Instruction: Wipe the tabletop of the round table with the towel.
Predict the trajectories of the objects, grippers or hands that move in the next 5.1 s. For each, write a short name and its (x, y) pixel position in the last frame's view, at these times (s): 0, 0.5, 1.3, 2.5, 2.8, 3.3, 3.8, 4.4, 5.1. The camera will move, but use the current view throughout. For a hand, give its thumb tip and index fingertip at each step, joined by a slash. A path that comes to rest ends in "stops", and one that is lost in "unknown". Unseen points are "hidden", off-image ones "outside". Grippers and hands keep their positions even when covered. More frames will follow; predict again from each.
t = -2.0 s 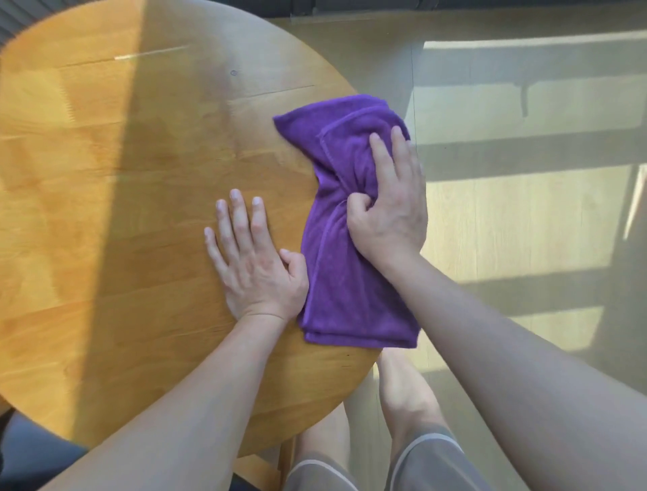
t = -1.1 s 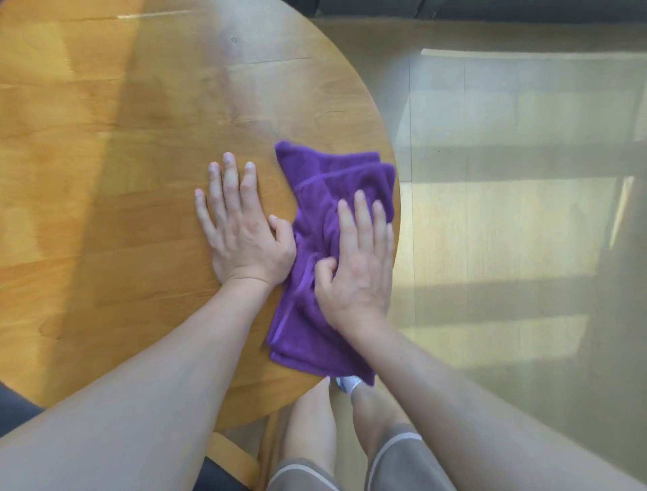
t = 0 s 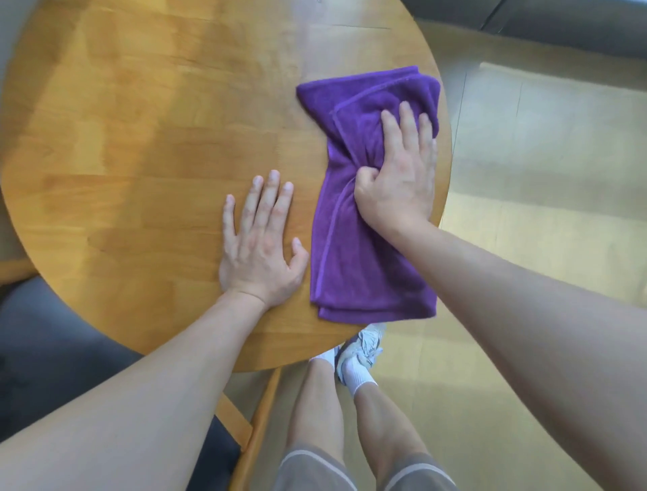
purple towel: (364, 194) (358, 246) (334, 216) (309, 133) (295, 127) (256, 161) (260, 180) (277, 220) (245, 217)
left hand: (295, 240)/(281, 180) (293, 240)/(279, 181) (293, 241)/(279, 191) (297, 246)/(288, 185) (293, 243)/(285, 190) (234, 239)/(175, 223) (218, 280)/(169, 274) (218, 301)/(171, 281) (221, 296)/(174, 280)
right hand: (374, 173)/(392, 114) (380, 258)/(369, 203) (342, 200)/(334, 147) (313, 109)/(291, 54) (296, 112)/(272, 52) (252, 155)/(225, 102) (240, 155)/(195, 146) (270, 206)/(217, 202) (241, 202)/(187, 179)

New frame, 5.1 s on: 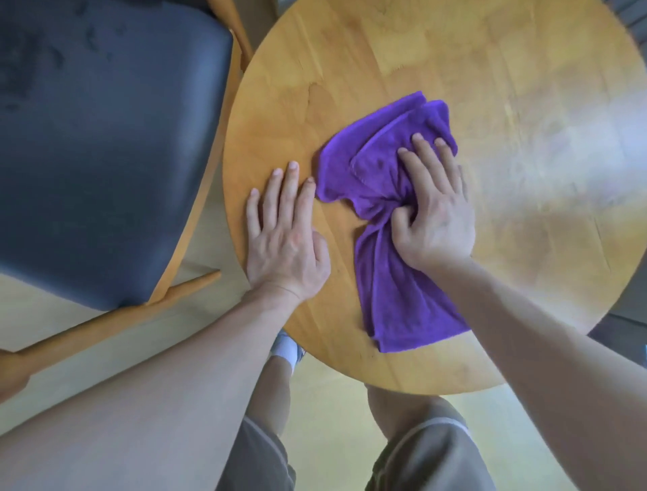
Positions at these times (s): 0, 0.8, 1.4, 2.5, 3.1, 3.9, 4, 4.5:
purple towel: (392, 218) (351, 199) (333, 205) (313, 170) (300, 183) (321, 202) (319, 161) (326, 175)
left hand: (308, 229)/(302, 178) (299, 240)/(269, 191) (323, 260)/(282, 229) (329, 262)/(285, 232) (328, 261)/(285, 236) (331, 263)/(287, 231) stops
right hand: (406, 210)/(407, 150) (351, 185)/(331, 132) (326, 192)/(288, 153) (284, 178)/(247, 147) (277, 184)/(243, 168) (301, 181)/(263, 172) (307, 129)/(272, 111) (304, 143)/(271, 124)

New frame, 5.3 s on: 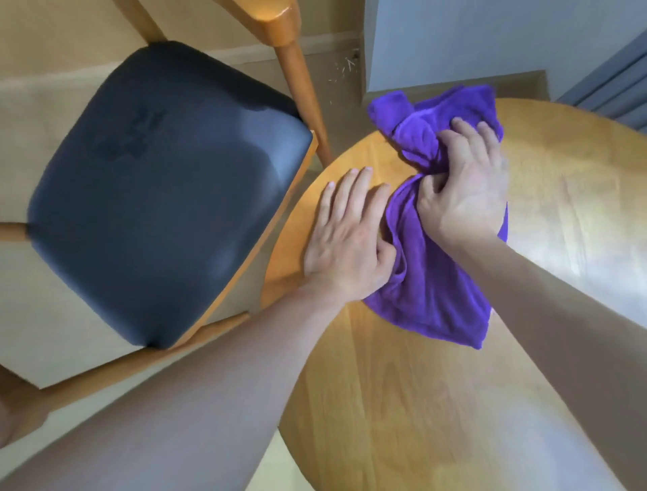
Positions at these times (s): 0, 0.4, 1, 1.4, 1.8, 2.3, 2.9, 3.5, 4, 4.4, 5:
purple towel: (437, 213) (409, 223) (444, 212) (443, 216) (437, 221) (440, 240) (434, 242) (434, 200) (513, 213) (511, 210) (541, 222)
left hand: (373, 244)/(377, 190) (377, 243)/(372, 192) (373, 240)/(372, 188) (371, 242)/(371, 191) (373, 240)/(372, 190) (367, 229)/(377, 191) (479, 250)/(503, 193) (486, 152)/(468, 97) (560, 212)/(607, 159) (563, 178)/(532, 125) (601, 210)/(604, 146)
right hand: (439, 180)/(443, 139) (401, 183)/(380, 149) (459, 177)/(451, 139) (445, 193)/(452, 151) (436, 207)/(446, 164) (527, 226)/(528, 176) (583, 221)/(598, 170) (632, 212)/outside outside outside outside

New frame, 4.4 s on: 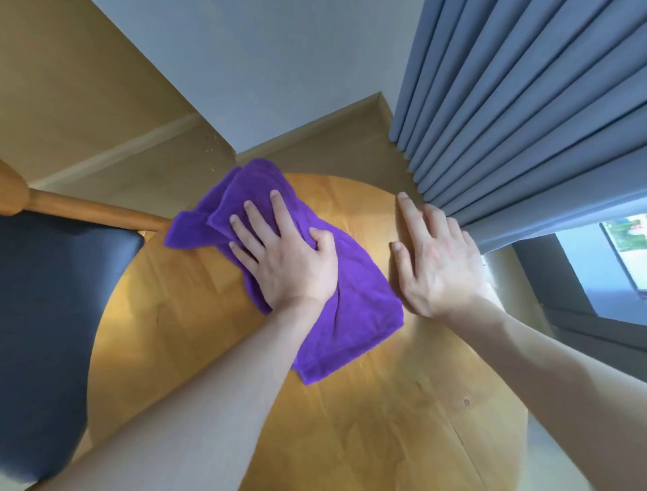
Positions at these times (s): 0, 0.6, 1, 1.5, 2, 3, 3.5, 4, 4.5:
purple towel: (298, 265) (321, 270) (362, 280) (350, 270) (376, 277) (393, 297) (351, 343) (212, 339) (226, 335)
left hand: (312, 235)/(277, 197) (348, 253)/(336, 198) (388, 290)/(414, 229) (377, 253)/(353, 201) (404, 282)/(430, 223) (261, 392)/(241, 340) (251, 395)/(233, 349) (212, 468)/(182, 427) (210, 471)/(180, 426)
right hand: (398, 241)/(407, 194) (433, 260)/(448, 230) (446, 259)/(446, 239) (450, 262)/(448, 236) (474, 258)/(445, 242) (374, 290)/(386, 234) (322, 347)/(336, 292) (171, 362)/(161, 307) (197, 341)/(157, 295)

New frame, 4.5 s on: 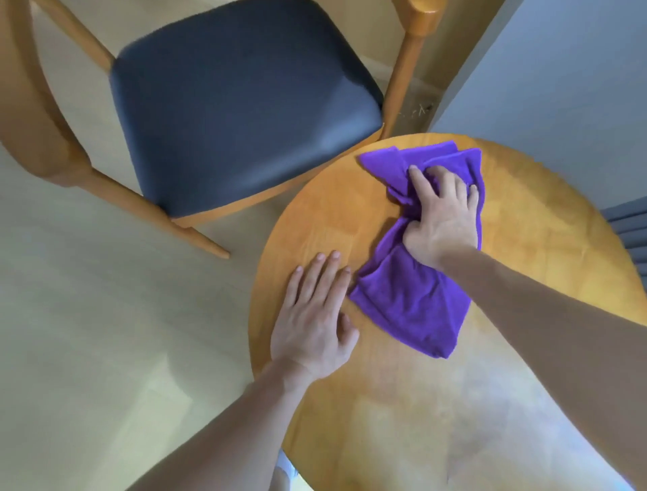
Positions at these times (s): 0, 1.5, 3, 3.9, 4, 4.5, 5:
purple towel: (425, 243) (349, 251) (325, 271) (321, 277) (323, 273) (306, 269) (309, 303)
left hand: (342, 317)/(342, 268) (328, 313)/(303, 268) (369, 353)/(324, 325) (367, 349)/(328, 326) (369, 350)/(329, 327) (362, 351)/(320, 332) (420, 418)/(365, 417)
right hand: (415, 228)/(415, 173) (356, 249)/(317, 218) (332, 265)/(281, 274) (310, 287)/(269, 266) (310, 273)/(270, 259) (297, 271)/(269, 249) (287, 355)/(253, 279)

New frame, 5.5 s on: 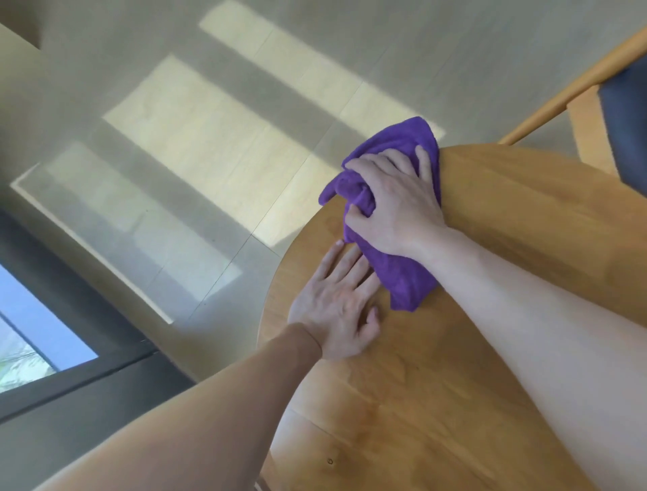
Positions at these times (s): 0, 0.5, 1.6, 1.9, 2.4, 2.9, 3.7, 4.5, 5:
purple towel: (389, 208) (396, 192) (395, 196) (409, 204) (440, 210) (482, 232) (467, 257) (332, 293) (366, 264)
left hand: (372, 307)/(383, 258) (368, 360)/(406, 320) (371, 368)/(405, 318) (372, 370)/(404, 321) (369, 363)/(402, 315) (371, 364)/(410, 314) (361, 355)/(385, 321) (285, 250)/(276, 240) (383, 201)/(360, 179)
right hand: (352, 203)/(350, 164) (363, 173)/(385, 148) (368, 173)/(381, 149) (373, 194)/(403, 151) (403, 204)/(429, 154) (463, 259)/(460, 205) (443, 267)/(479, 228) (308, 283)/(358, 298) (362, 251)/(393, 297)

